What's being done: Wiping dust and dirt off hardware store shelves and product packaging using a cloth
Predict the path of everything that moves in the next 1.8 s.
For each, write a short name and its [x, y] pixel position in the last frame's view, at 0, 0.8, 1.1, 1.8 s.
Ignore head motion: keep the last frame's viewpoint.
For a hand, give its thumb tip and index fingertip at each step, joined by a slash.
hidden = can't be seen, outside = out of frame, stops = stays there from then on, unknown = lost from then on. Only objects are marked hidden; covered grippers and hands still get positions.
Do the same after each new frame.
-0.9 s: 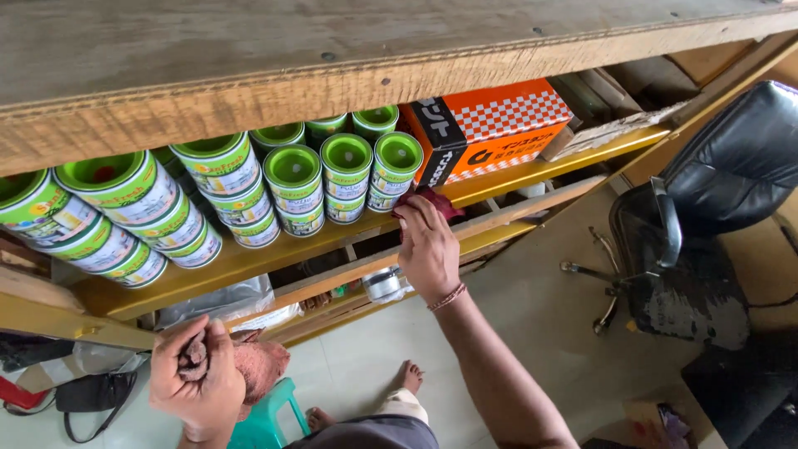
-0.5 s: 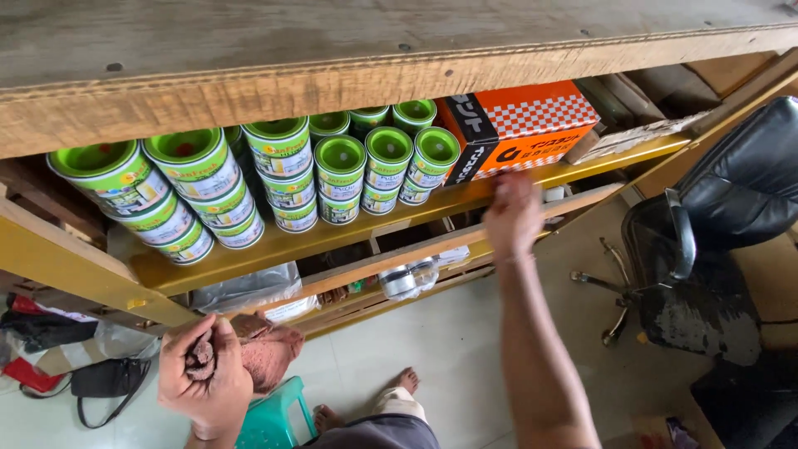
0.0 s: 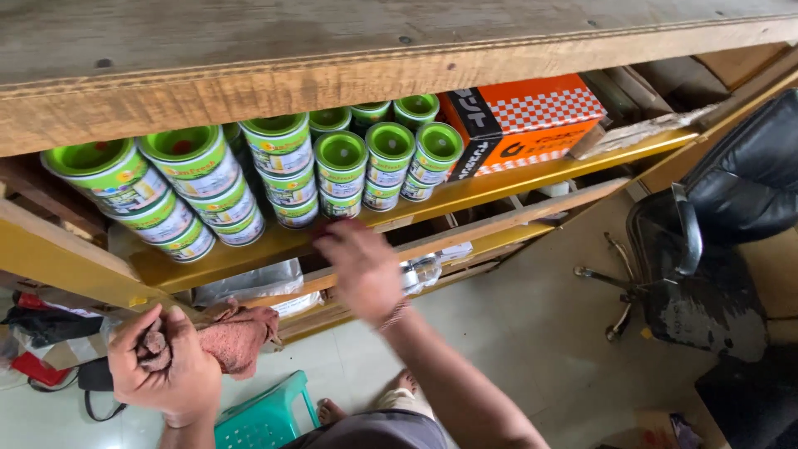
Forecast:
maroon cloth: [337, 229] [289, 238] [277, 247] [301, 238]
salmon-pink rag: [224, 339] [189, 349] [186, 350] [152, 346]
left hand: [169, 311]/[156, 310] [131, 306]/[94, 302] [129, 295]/[96, 294] [107, 313]/[52, 313]
right hand: [348, 266]/[324, 239] [284, 260]/[257, 255] [251, 277]/[223, 272] [339, 233]/[331, 222]

